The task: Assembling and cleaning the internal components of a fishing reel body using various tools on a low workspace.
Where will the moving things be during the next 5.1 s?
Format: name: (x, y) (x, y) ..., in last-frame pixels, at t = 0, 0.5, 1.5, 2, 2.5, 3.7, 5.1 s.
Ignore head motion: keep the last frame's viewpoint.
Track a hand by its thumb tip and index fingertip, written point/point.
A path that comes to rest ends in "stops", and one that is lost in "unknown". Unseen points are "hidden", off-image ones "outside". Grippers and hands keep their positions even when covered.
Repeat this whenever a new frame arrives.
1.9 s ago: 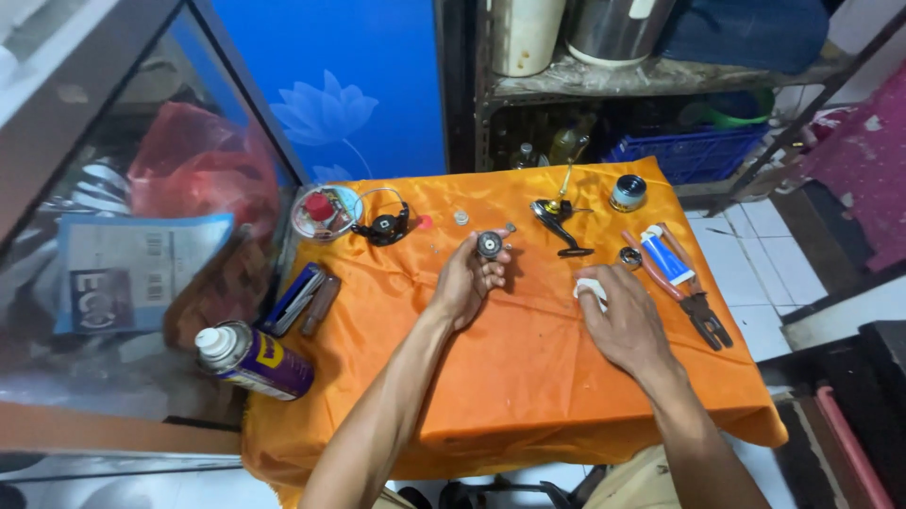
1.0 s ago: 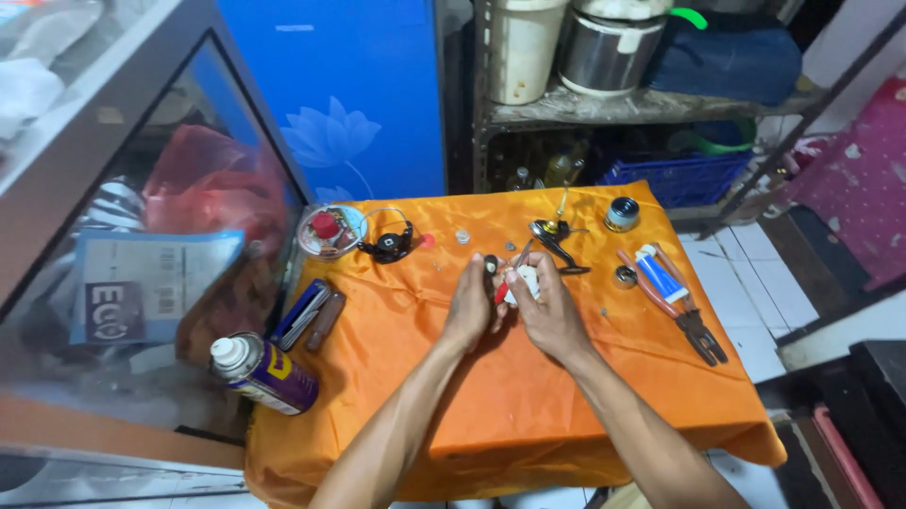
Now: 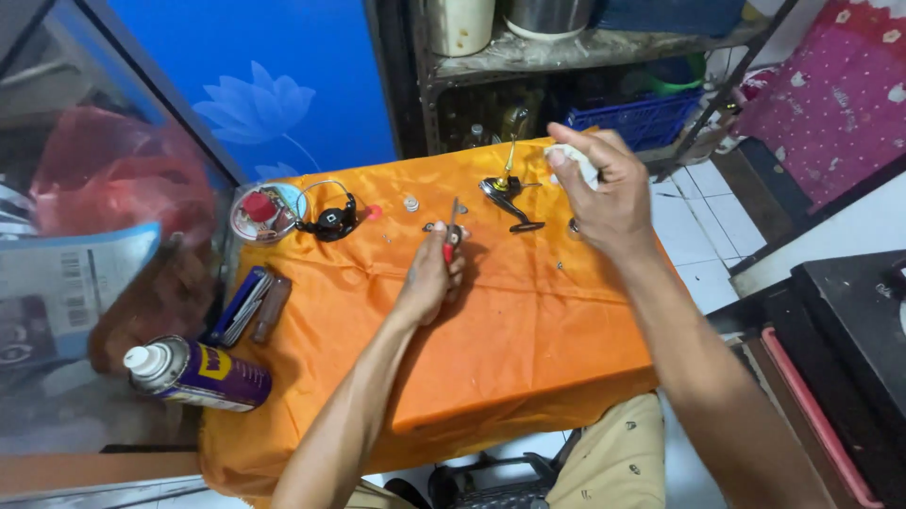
round metal reel gear: (454, 235) (448, 233) (439, 230) (432, 232) (420, 226) (418, 225) (425, 230)
crumpled white tissue: (575, 163) (565, 227) (548, 341) (478, 270) (474, 280) (488, 264) (484, 272)
red-handled screwdriver: (449, 250) (435, 249) (430, 249) (426, 254) (421, 255) (462, 254) (473, 263)
left hand: (436, 223)/(468, 237) (430, 219)/(467, 228) (424, 219)/(459, 224) (414, 221)/(451, 208) (403, 226)/(439, 211) (397, 216)/(433, 206) (405, 217)/(431, 209)
right hand: (550, 159)/(550, 131) (533, 265)/(521, 261) (538, 334)/(516, 337) (445, 267)/(462, 281) (446, 295)/(460, 288) (466, 262)/(450, 243) (453, 257)/(458, 253)

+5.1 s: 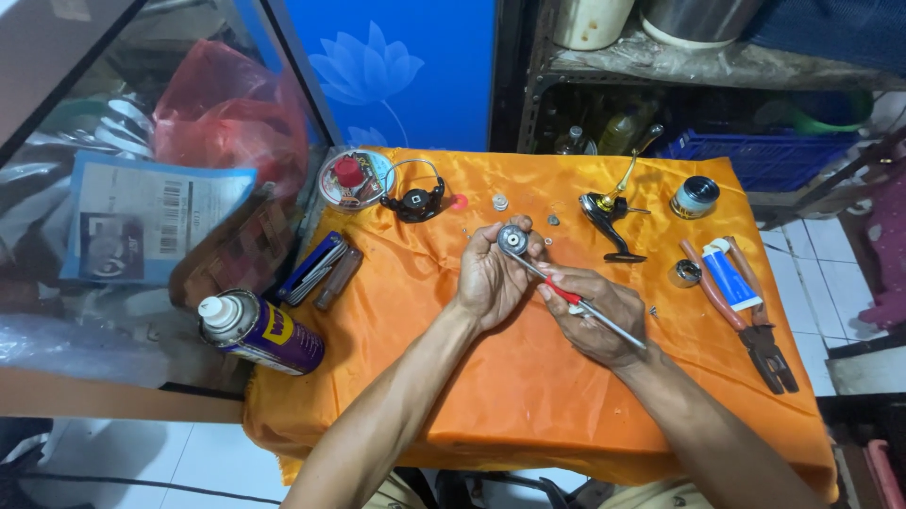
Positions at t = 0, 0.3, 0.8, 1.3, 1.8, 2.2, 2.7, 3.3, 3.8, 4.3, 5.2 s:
round metal reel gear: (512, 240) (515, 240) (513, 242) (513, 242) (511, 246) (514, 246) (513, 254) (527, 261) (534, 264) (539, 272) (539, 270)
crumpled white tissue: (576, 308) (573, 308) (569, 313) (575, 309) (617, 291) (603, 289) (577, 288) (618, 292) (613, 296) stops
red-handled screwdriver: (566, 296) (563, 294) (561, 302) (567, 298) (611, 273) (596, 280) (566, 273) (618, 274) (614, 280) stops
left hand: (494, 222)/(525, 220) (499, 225)/(528, 222) (499, 224)/(524, 223) (498, 223)/(524, 222) (499, 224)/(529, 221) (498, 223)/(535, 218) (502, 227)/(543, 224) (519, 235)/(554, 253) (525, 238)/(555, 259) (538, 244)/(560, 270) (537, 242)/(561, 266)
right hand: (544, 282)/(552, 280) (544, 282)/(548, 282) (541, 288)/(545, 287) (545, 287)/(552, 285) (583, 263)/(594, 259) (573, 277)/(564, 257) (550, 279)/(545, 257) (595, 268)/(609, 264) (577, 269)/(592, 269) (569, 268)/(575, 264) (573, 273)/(580, 261)

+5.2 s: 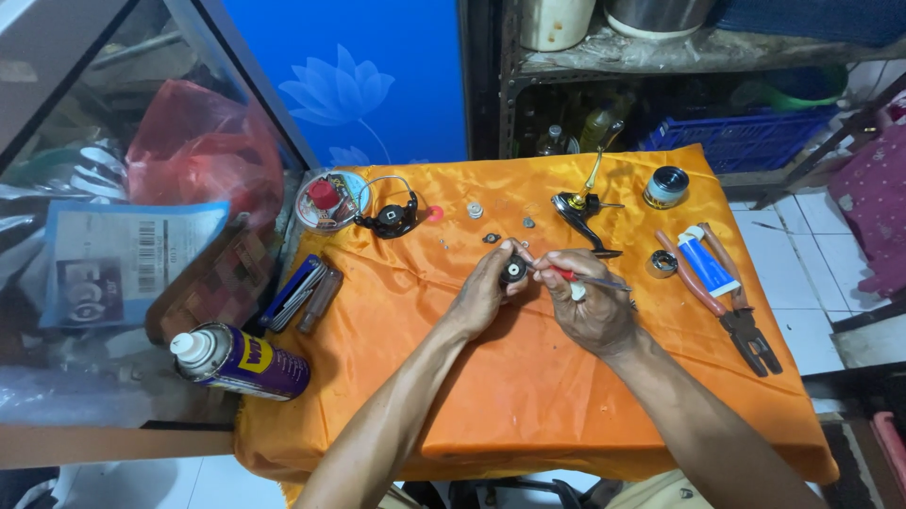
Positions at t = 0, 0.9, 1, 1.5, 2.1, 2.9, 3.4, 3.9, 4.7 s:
round metal reel gear: (514, 269) (417, 222) (441, 215) (488, 232) (485, 233) (488, 235) (492, 235) (511, 253) (429, 232)
crumpled white tissue: (578, 291) (529, 318) (532, 318) (537, 315) (646, 265) (693, 273) (549, 332) (529, 309) (521, 309)
red-handled screwdriver: (569, 274) (514, 309) (517, 316) (522, 322) (636, 256) (688, 282) (715, 296) stops
left hand: (509, 241)/(535, 263) (390, 207)/(425, 201) (415, 204)/(449, 197) (478, 240)/(504, 214) (476, 238)/(501, 219) (480, 241)/(504, 223) (484, 241)/(498, 217) (507, 255)/(522, 235) (429, 237)/(430, 232)
right hand: (541, 269)/(547, 257) (512, 321)/(514, 312) (516, 327)/(522, 320) (516, 334)/(518, 325) (643, 273)/(640, 256) (675, 280)/(683, 254) (533, 354)/(529, 323) (545, 346)/(541, 316) (518, 325)/(524, 315)

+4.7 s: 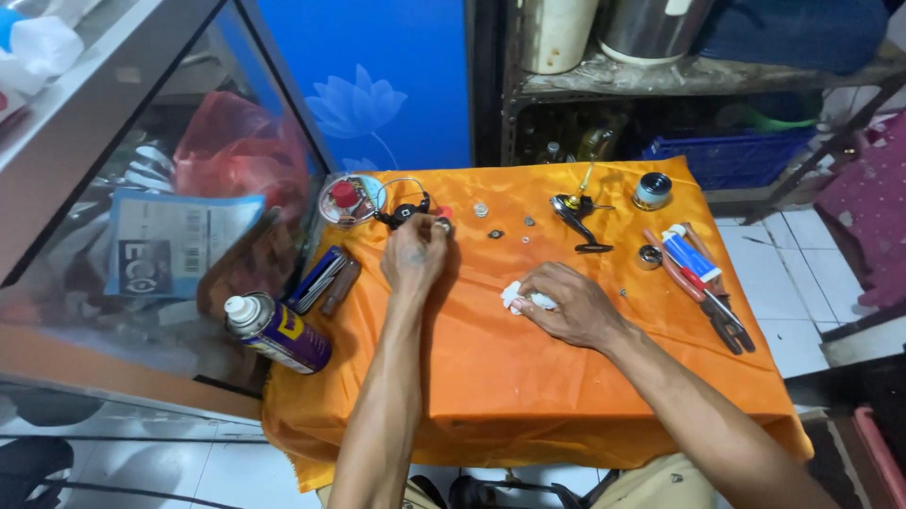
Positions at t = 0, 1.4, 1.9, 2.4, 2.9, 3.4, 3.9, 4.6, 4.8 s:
round metal reel gear: (442, 226) (429, 239) stops
black reel rotor with wire bail: (405, 211) (411, 208) (528, 246) (563, 251) (615, 226) (601, 235) (509, 265) (578, 203) (575, 205)
black reel body with gold crank: (573, 211) (573, 211) (573, 211) (573, 211) (567, 206) (507, 160) (392, 315) (472, 227) (468, 234)
left hand: (442, 230)/(442, 226) (403, 225)/(394, 205) (502, 259)/(507, 218) (543, 260)/(539, 201) (555, 215)/(563, 181) (526, 146)/(519, 148) (368, 289)/(402, 275) (455, 206)/(488, 189) (445, 211)/(482, 202)
right hand: (520, 305)/(526, 297) (528, 298)/(533, 293) (539, 295)/(589, 219) (551, 278)/(554, 248) (587, 248)/(610, 219) (572, 257)/(598, 230) (516, 297)/(511, 263) (574, 228)/(576, 200) (575, 234)/(573, 205)

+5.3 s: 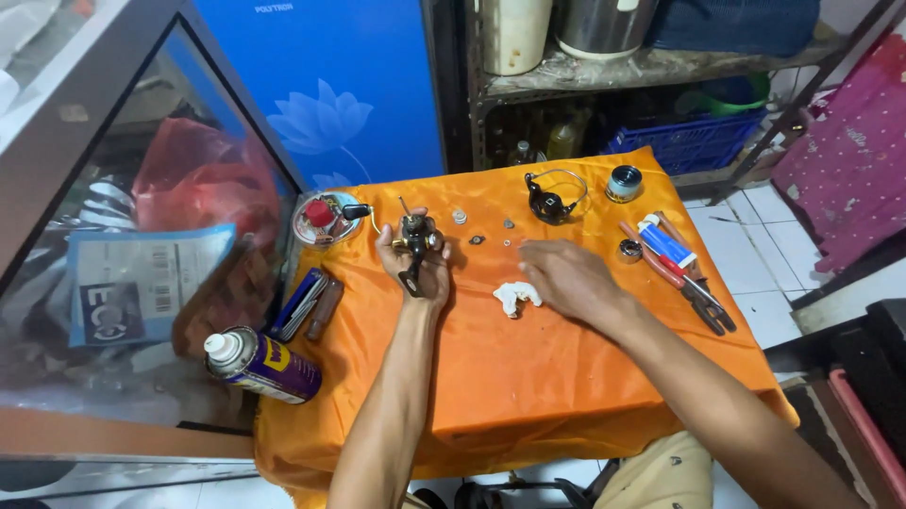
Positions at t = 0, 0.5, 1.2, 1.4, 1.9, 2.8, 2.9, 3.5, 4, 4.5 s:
crumpled white tissue: (517, 296) (517, 296) (488, 294) (417, 280) (277, 275) stops
black reel body with gold crank: (416, 240) (421, 239) (427, 240) (427, 236) (427, 237) (456, 249) (462, 255) (486, 264) (482, 260) (481, 258)
left hand: (383, 227)/(421, 210) (387, 224)/(429, 207) (395, 219)/(434, 205) (400, 223)/(434, 211) (378, 219)/(417, 209) (439, 235)/(464, 211) (446, 242)/(469, 213) (470, 252)/(505, 214) (468, 232)/(503, 233) (469, 220)/(492, 241)
right hand: (529, 267)/(514, 255) (494, 256)/(485, 239) (495, 313)/(483, 308) (423, 310)/(400, 299) (281, 284)/(281, 267) (472, 314)/(463, 287) (491, 291)/(491, 251) (492, 277)/(500, 244) (492, 271)/(497, 243) (485, 271)/(494, 235)

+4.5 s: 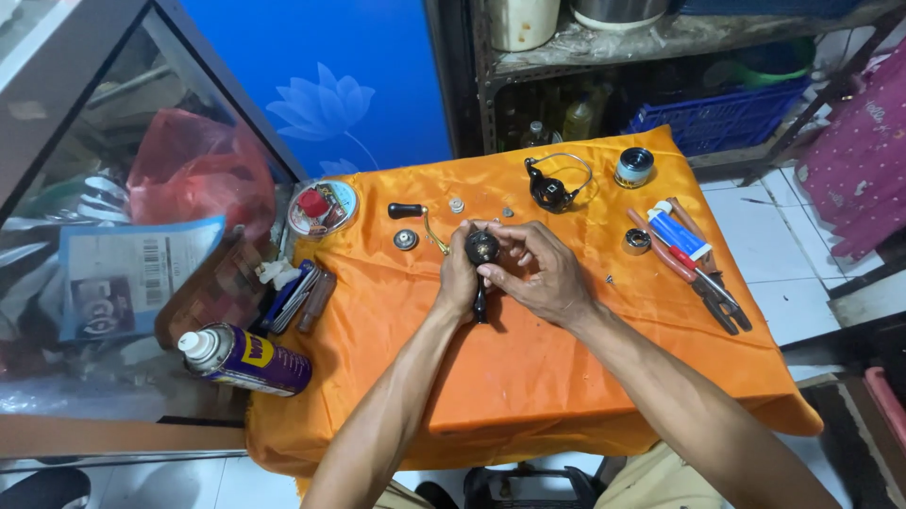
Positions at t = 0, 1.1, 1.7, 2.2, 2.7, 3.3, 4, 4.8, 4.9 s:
black reel body with gold crank: (481, 252) (487, 248) (487, 242) (482, 246) (473, 244) (478, 249) (482, 249) (502, 254) (505, 252)
left hand: (470, 211)/(496, 233) (462, 220)/(492, 219) (473, 219)/(482, 222) (458, 217)/(498, 236) (443, 209)/(495, 227) (445, 212)/(508, 225) (467, 217)/(521, 214) (477, 226)/(516, 201) (480, 233)/(514, 203)
right hand: (484, 266)/(494, 228) (501, 252)/(501, 238) (505, 246)/(508, 238) (499, 258)/(505, 240) (498, 261)/(504, 246) (497, 255)/(497, 239) (495, 257)/(495, 246) (525, 244)/(521, 258) (524, 242)/(516, 261)

